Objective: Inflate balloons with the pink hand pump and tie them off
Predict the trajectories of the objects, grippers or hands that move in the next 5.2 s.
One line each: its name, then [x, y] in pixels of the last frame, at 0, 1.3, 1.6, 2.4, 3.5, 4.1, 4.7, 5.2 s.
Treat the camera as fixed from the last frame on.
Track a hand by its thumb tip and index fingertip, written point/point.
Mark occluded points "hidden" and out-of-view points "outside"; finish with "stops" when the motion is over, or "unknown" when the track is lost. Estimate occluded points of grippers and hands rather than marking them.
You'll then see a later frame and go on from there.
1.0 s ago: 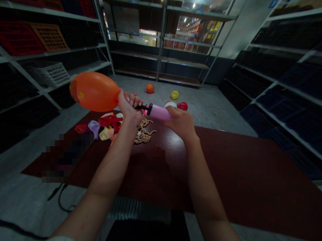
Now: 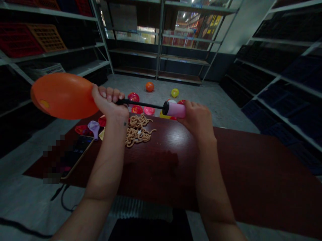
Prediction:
orange balloon with bear print: [64, 96] [81, 91] [66, 88] [91, 99] [58, 86] [44, 95] [83, 95] [82, 82]
pink hand pump: [174, 109] [167, 119] [173, 119] [162, 111] [168, 116] [176, 108] [163, 112] [158, 114]
left hand: [96, 84]/[103, 97] [113, 82]/[116, 98] [102, 78]/[105, 96] [117, 87]/[127, 103] [99, 81]/[103, 95] [89, 81]/[100, 97] [115, 83]/[131, 104] [116, 76]/[125, 99]
right hand: [179, 114]/[181, 106] [170, 128]/[169, 120] [176, 130]/[173, 120] [168, 115]/[171, 110] unknown

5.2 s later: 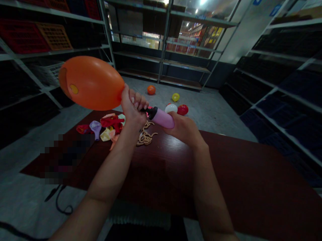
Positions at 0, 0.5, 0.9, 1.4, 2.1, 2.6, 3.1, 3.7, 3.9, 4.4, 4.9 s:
orange balloon with bear print: [92, 83] [48, 77] [41, 83] [83, 94] [60, 82] [31, 72] [53, 99] [91, 91] [101, 87] [47, 69] [61, 93]
pink hand pump: [162, 118] [171, 118] [178, 114] [173, 114] [162, 120] [176, 123] [182, 112] [162, 119] [160, 120] [174, 127] [181, 117]
left hand: [125, 79]/[131, 102] [98, 76]/[104, 96] [80, 73]/[91, 94] [116, 86]/[134, 106] [117, 78]/[125, 100] [82, 70]/[91, 95] [95, 79]/[113, 100] [126, 82]/[136, 104] [128, 80]/[133, 103] [96, 71]/[105, 96] [104, 82]/[112, 99]
right hand: [164, 126]/[166, 118] [172, 127]/[173, 116] [178, 120]/[179, 110] [177, 117]/[178, 112] [162, 131]/[165, 120] [175, 134]/[174, 121] [184, 115]/[185, 107] [164, 124]/[167, 119] [160, 130]/[162, 121] [173, 140]/[170, 127] [184, 123]/[183, 116]

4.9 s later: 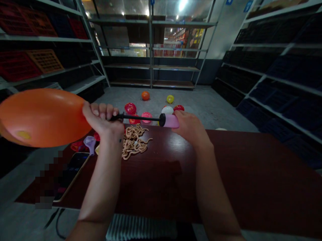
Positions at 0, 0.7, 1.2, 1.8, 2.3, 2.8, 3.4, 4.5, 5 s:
orange balloon with bear print: [43, 117] [99, 118] [47, 102] [45, 113] [102, 119] [69, 113] outside [98, 111] [61, 103]
pink hand pump: [169, 120] [153, 126] [156, 131] [171, 124] [160, 129] [153, 125] [157, 120] [149, 128] [162, 131]
left hand: [88, 99]/[96, 114] [127, 107]/[128, 117] [102, 95]/[105, 112] [98, 100]/[108, 114] [133, 109]/[138, 120] [111, 98]/[117, 114] [56, 96]/[66, 115] [124, 107]/[124, 115] [101, 99]/[105, 113]
right hand: [174, 125]/[173, 119] [159, 130]/[160, 125] [157, 141]/[156, 131] [176, 132]/[174, 125] [168, 133]/[167, 128] [155, 130]/[156, 122] [164, 123]/[163, 114] [150, 136]/[154, 128] [163, 141]/[161, 132]

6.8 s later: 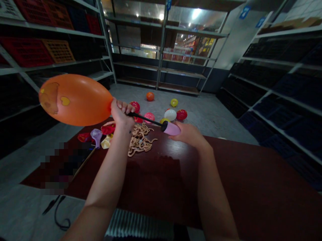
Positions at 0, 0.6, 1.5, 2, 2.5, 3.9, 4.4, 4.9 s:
orange balloon with bear print: [75, 100] [69, 113] [84, 104] [65, 110] [84, 114] [44, 97] [87, 107] [84, 109]
pink hand pump: [171, 129] [172, 125] [162, 127] [175, 126] [171, 125] [171, 124] [166, 125] [162, 125]
left hand: [115, 95]/[119, 108] [111, 96]/[118, 109] [129, 98]/[132, 111] [112, 97]/[116, 109] [122, 99]/[131, 112] [98, 91]/[108, 107] [134, 99]/[142, 115] [127, 97]/[131, 111]
right hand: [170, 136]/[171, 128] [173, 129]/[174, 122] [161, 134]/[164, 125] [173, 131]/[175, 124] [173, 128]/[173, 122] [170, 128]/[171, 121] [166, 130]/[168, 122] [161, 130]/[164, 122]

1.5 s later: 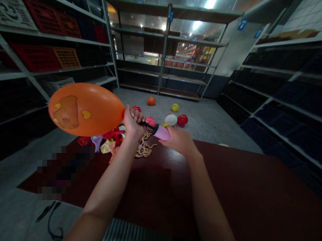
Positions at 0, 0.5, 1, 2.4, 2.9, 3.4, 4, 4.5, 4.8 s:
orange balloon with bear print: [86, 109] [68, 114] [85, 119] [48, 102] [88, 112] [86, 114] [53, 109] [90, 110] [100, 120]
pink hand pump: [162, 133] [174, 132] [171, 131] [170, 130] [165, 130] [161, 131] [171, 131] [168, 130] [165, 132]
left hand: [130, 103]/[132, 116] [113, 102]/[117, 114] [123, 104]/[131, 118] [100, 97]/[109, 112] [135, 105]/[142, 120] [128, 103]/[131, 116] [103, 99]/[112, 112] [125, 104]/[133, 117] [136, 106]/[141, 120]
right hand: [160, 139]/[164, 131] [173, 137]/[175, 129] [172, 134]/[173, 128] [170, 134]/[171, 127] [166, 136]/[168, 127] [161, 135]/[164, 128] [170, 136]/[171, 128] [168, 134]/[170, 127] [164, 136]/[167, 126]

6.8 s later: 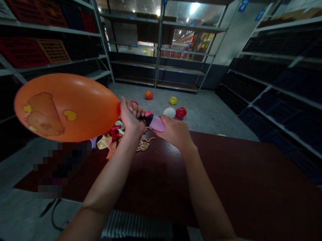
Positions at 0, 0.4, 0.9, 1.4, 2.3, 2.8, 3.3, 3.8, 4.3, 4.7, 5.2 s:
orange balloon with bear print: [67, 107] [41, 98] [20, 91] [71, 113] [45, 96] [35, 97] [87, 101] [59, 93] [31, 97] [68, 110] [83, 101]
pink hand pump: [157, 123] [159, 126] [165, 122] [163, 123] [161, 128] [168, 126] [160, 125] [160, 124] [167, 122] [162, 123] [156, 125]
left hand: [122, 91]/[130, 111] [105, 88]/[111, 106] [85, 83]/[98, 105] [120, 95]/[131, 112] [110, 90]/[115, 108] [100, 90]/[108, 106] [131, 100]/[136, 114] [114, 92]/[119, 108] [90, 88]/[100, 105] [118, 95]/[130, 112] [126, 98]/[130, 111]
right hand: [155, 128]/[159, 119] [158, 134]/[160, 123] [165, 129]/[166, 120] [164, 128]/[166, 122] [158, 137]/[159, 125] [168, 132]/[167, 123] [160, 130]/[163, 123] [159, 131]/[161, 122] [166, 129]/[166, 115] [163, 127]/[165, 121] [155, 130]/[159, 124]

